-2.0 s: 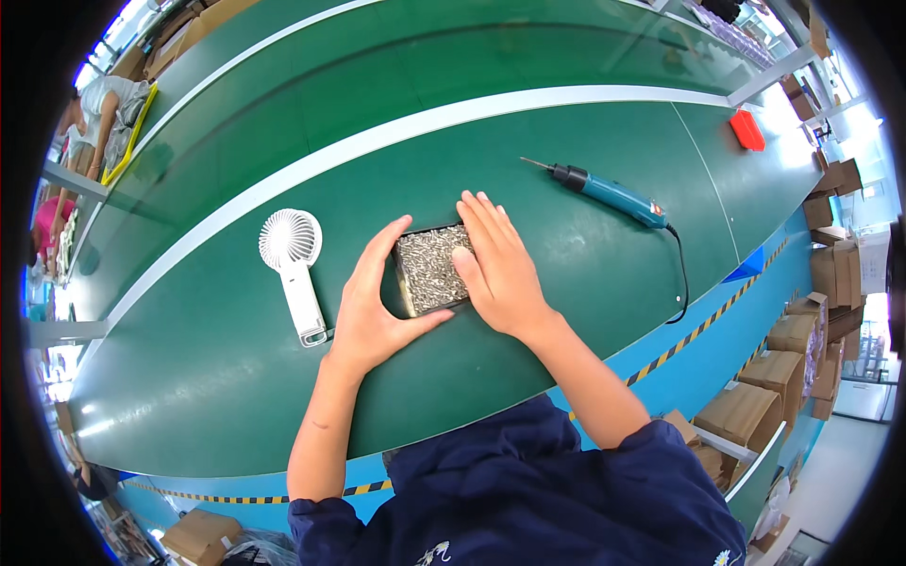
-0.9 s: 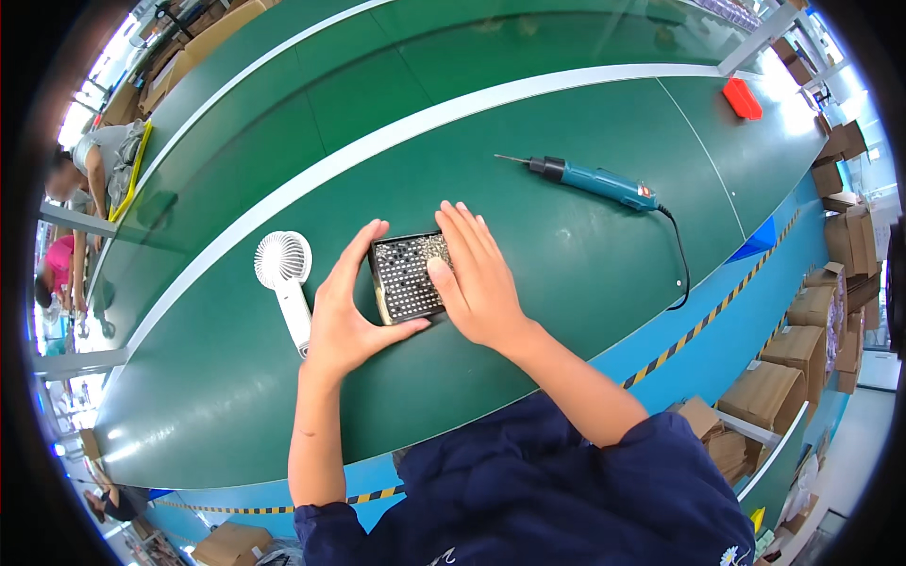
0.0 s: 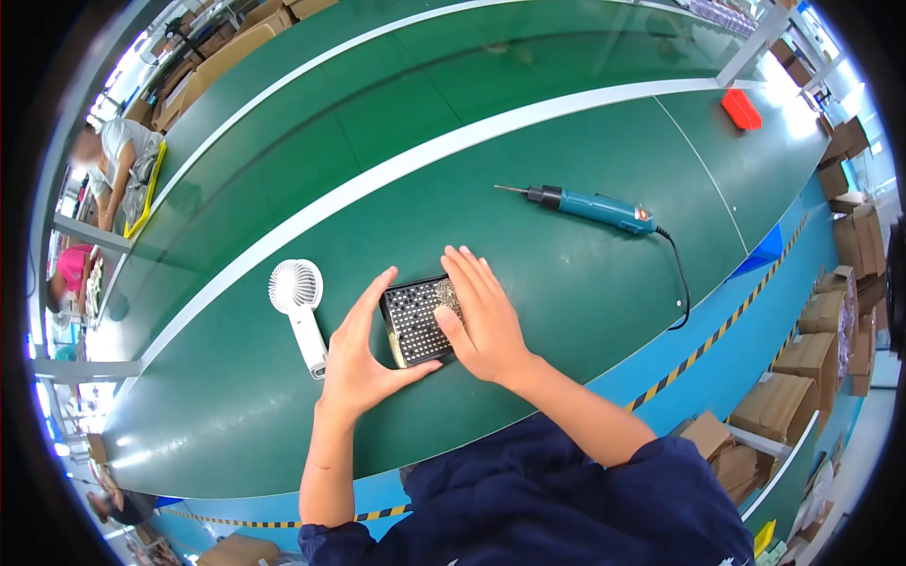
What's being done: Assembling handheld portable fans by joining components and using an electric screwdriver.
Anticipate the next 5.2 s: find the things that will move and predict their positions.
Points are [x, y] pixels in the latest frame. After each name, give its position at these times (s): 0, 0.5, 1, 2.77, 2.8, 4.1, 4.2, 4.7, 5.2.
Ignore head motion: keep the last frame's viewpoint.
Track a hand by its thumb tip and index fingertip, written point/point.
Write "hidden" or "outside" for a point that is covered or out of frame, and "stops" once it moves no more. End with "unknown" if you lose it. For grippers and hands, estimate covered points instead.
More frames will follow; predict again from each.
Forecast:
black tray of screws: [428, 320] [431, 327] [423, 323] [458, 276] stops
teal electric screwdriver: [592, 208] [592, 208] [592, 208] [599, 200] [599, 200] [508, 194] [443, 197] [529, 228] [519, 234]
white handheld fan: [300, 311] [300, 311] [300, 311] [300, 311] [300, 311] [366, 276] [369, 272] [371, 279] [368, 283]
left hand: [435, 361]/[388, 269] [438, 369]/[395, 278] [440, 363]/[390, 298] [326, 365]/[307, 327] [331, 366]/[313, 326] [427, 330]/[409, 283] [429, 326]/[412, 277] [430, 336]/[416, 288] [422, 336]/[406, 297]
right hand: [433, 308]/[449, 256] [443, 315]/[454, 264] [430, 303]/[430, 245] [613, 183]/[616, 187] [613, 185]/[617, 189] [621, 228]/[544, 96] [552, 231]/[472, 133] [639, 279]/[531, 185] [638, 279]/[527, 178]

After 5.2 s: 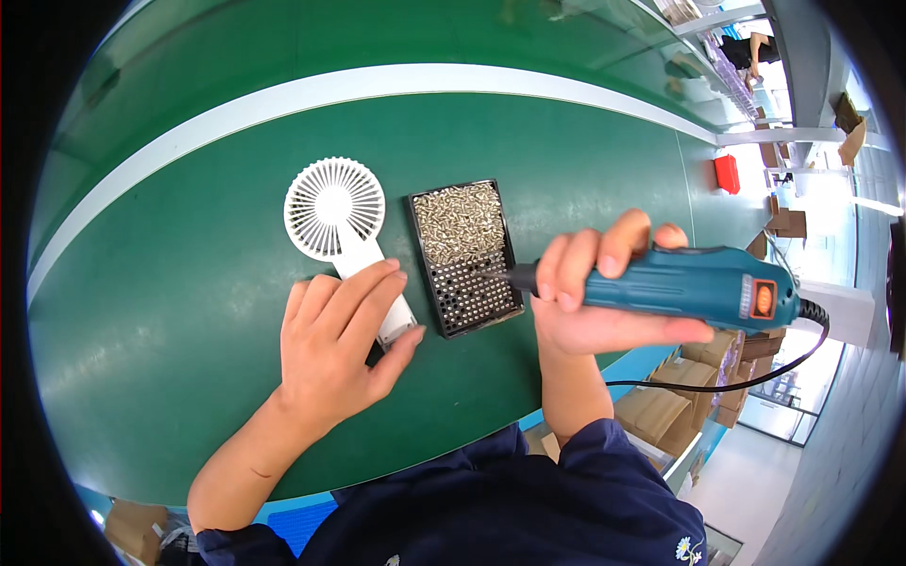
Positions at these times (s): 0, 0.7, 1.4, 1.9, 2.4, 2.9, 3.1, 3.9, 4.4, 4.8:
teal electric screwdriver: [662, 284] [627, 295] [624, 350] [567, 455] [562, 427] [555, 440] [566, 431] [558, 444] [657, 288] [644, 311]
left hand: [398, 326]/[399, 275] [425, 351]/[418, 341] [413, 371]/[412, 322] [388, 360]/[400, 314] [392, 358]/[402, 313] [393, 353]/[401, 313] [393, 349]/[403, 309] [392, 352]/[403, 310] [395, 356]/[406, 302] [400, 346]/[416, 285]
right hand: [709, 347]/[677, 220] [710, 330]/[641, 220] [691, 421]/[644, 299] [627, 517]/[567, 399] [602, 506]/[550, 359] [601, 501]/[508, 367] [609, 492]/[510, 355] [505, 419]/[509, 376] [714, 355]/[670, 227] [669, 406]/[617, 236]

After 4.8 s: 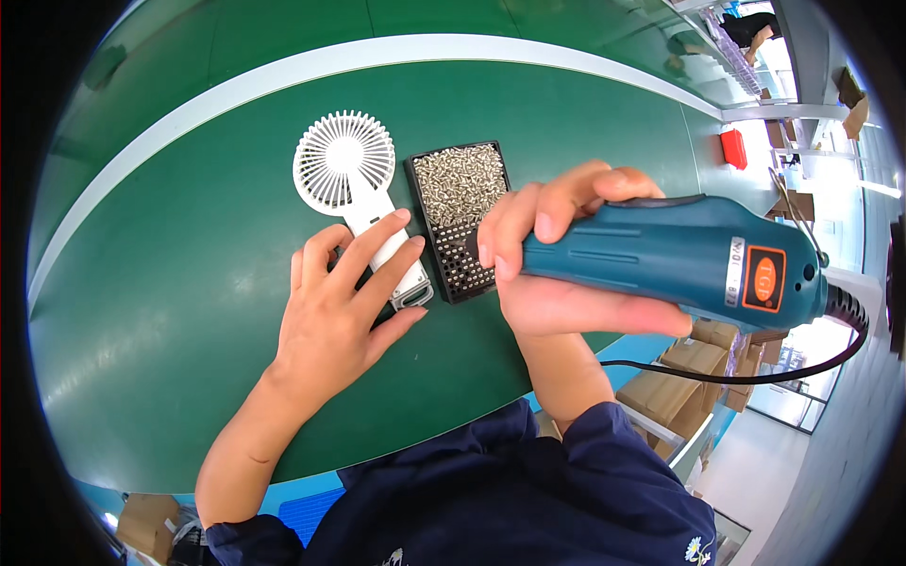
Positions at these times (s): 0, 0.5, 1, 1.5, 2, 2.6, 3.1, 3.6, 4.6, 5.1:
teal electric screwdriver: [654, 255] [643, 239] [654, 287] [555, 415] [484, 439] [595, 207] [602, 187] stops
white handheld fan: [365, 205] [366, 206] [369, 205] [370, 205] [374, 198] [365, 188] [362, 151] [261, 156] [207, 192] [199, 189]
left hand: [402, 316]/[416, 249] [403, 314]/[413, 248] [406, 314]/[415, 246] [407, 313]/[417, 250] [409, 309]/[420, 244] [362, 311]/[409, 267] [361, 224]/[345, 167] [287, 168]/[281, 166] [221, 164]/[229, 181] [196, 162]/[220, 183]
right hand: [686, 368]/[619, 175] [670, 348]/[580, 166] [688, 395]/[644, 186] [630, 491]/[553, 305] [520, 396]/[490, 319] [597, 202]/[593, 192] [568, 257]/[588, 209] [295, 245]/[316, 216] [257, 273]/[274, 267] [273, 268]/[284, 254]

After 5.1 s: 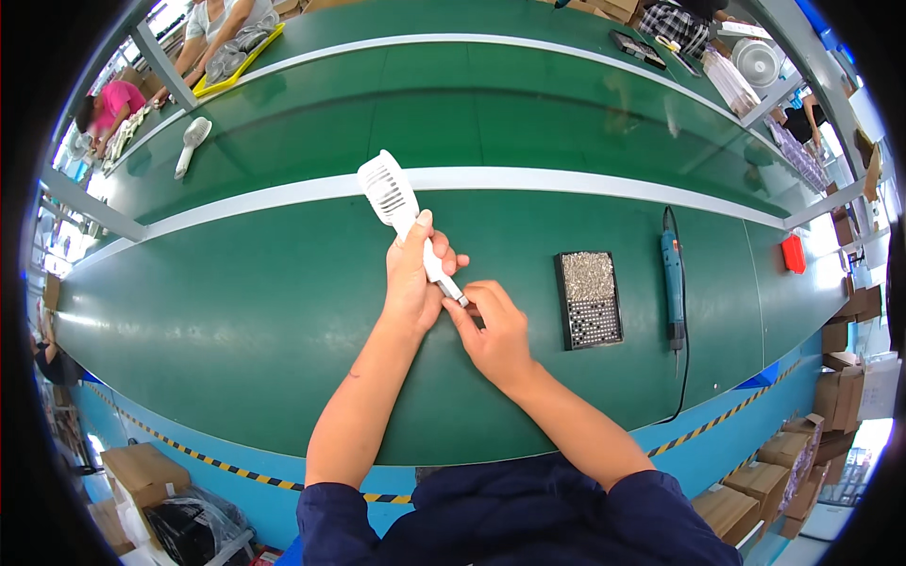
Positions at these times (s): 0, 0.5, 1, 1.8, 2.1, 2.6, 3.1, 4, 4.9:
white handheld fan: [411, 231] [407, 233] [420, 286] [422, 288] [423, 289] [432, 254] [499, 251] [497, 277] [765, 297]
white handheld fan: [191, 144] [191, 144] [191, 144] [191, 144] [191, 144] [191, 144] [191, 144] [191, 144] [280, 189]
left hand: [420, 212]/[429, 233] [389, 236]/[443, 254] [449, 317]/[463, 281] [452, 339]/[463, 298] [457, 333]/[470, 289] [455, 271]/[465, 250] [462, 277]/[471, 256] [258, 168]/[219, 162] [256, 235]/[238, 227]
right hand: [449, 302]/[461, 294] [443, 313]/[466, 286] [463, 318]/[482, 279] [457, 336]/[480, 302] [463, 327]/[486, 295] [444, 316]/[465, 274] [494, 283]/[480, 264] [488, 294]/[496, 283] [759, 307]/[770, 310]

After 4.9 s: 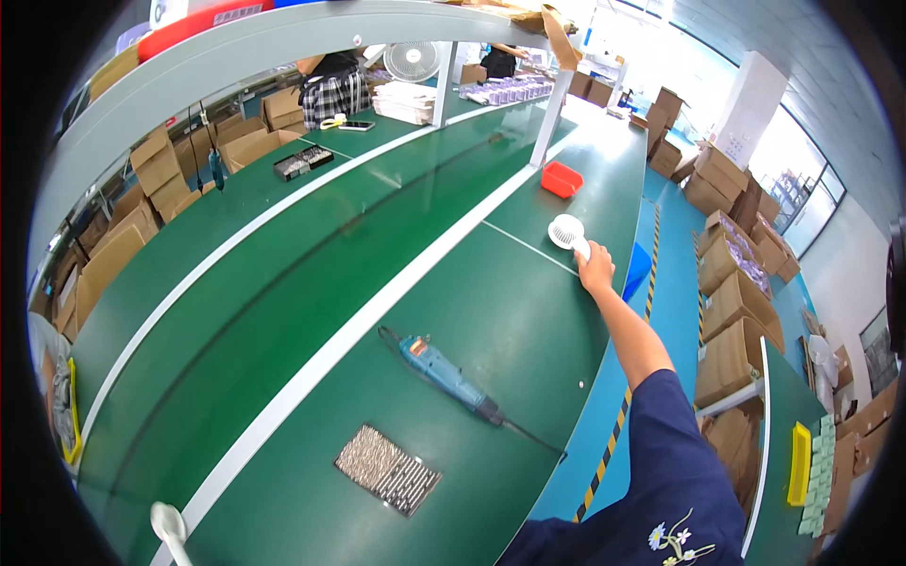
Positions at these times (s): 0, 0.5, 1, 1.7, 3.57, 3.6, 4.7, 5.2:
teal electric screwdriver: [449, 378] [449, 378] [449, 378] [489, 356] [677, 345] [679, 352] [407, 450] [389, 473]
white handheld fan: [573, 239] [551, 222] [555, 215] stops
white handheld fan: [173, 538] [286, 545] [307, 536] [317, 529] [319, 509] [319, 509] [364, 509] [363, 502]
left hand: outside outside outside/[323, 548] [385, 552]/[350, 522] outside outside [420, 545]/[363, 497] [418, 522]/[357, 484]
right hand: [576, 253]/[588, 241] [555, 229]/[572, 216] [493, 406]/[490, 378] [507, 368]/[501, 362] [713, 308]/[664, 304] [719, 319]/[670, 315] [487, 452]/[382, 411] [465, 469]/[374, 434]

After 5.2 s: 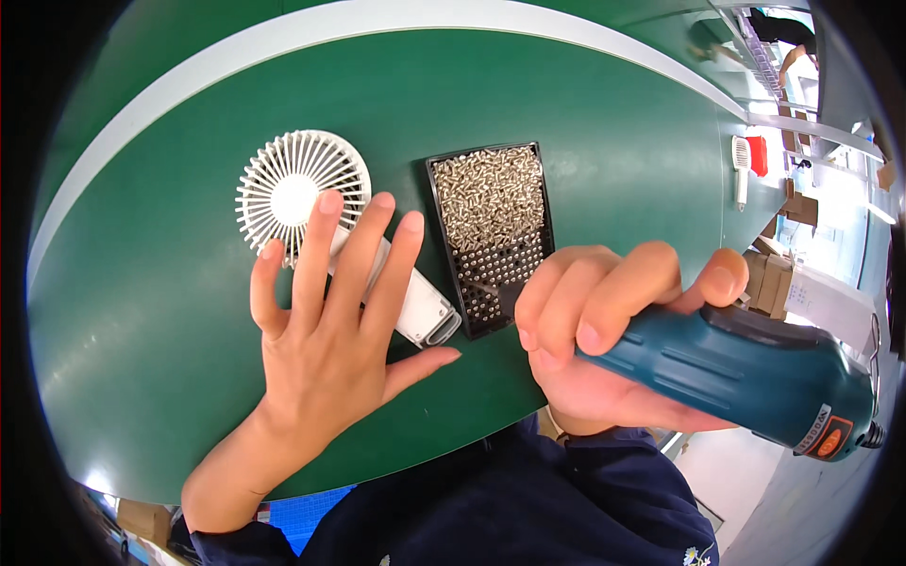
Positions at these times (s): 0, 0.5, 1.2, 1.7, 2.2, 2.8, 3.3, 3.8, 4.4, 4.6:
teal electric screwdriver: [701, 365] [683, 359] [651, 455] [647, 428] [679, 423] [671, 410] [679, 424] [607, 496] [582, 506] [705, 432]
white handheld fan: [341, 239] [337, 236] [352, 225] [354, 223] [355, 221] [340, 226] [349, 220] [371, 207] [374, 204] [381, 206]
left hand: [436, 342]/[395, 228] [428, 339]/[393, 228] [436, 331]/[396, 230] [443, 330]/[397, 230] [436, 332]/[397, 232] [428, 330]/[392, 227] [434, 331]/[397, 228] [442, 331]/[406, 228] [442, 324]/[408, 225] [444, 341]/[422, 236]
right hand: [754, 421]/[742, 272] [742, 420]/[717, 261] [719, 514]/[718, 398] [701, 508]/[710, 359] [723, 489]/[740, 363] [697, 484]/[714, 334] [710, 497]/[732, 360] [667, 559]/[654, 478] outside/[625, 488] [743, 479]/[754, 376]

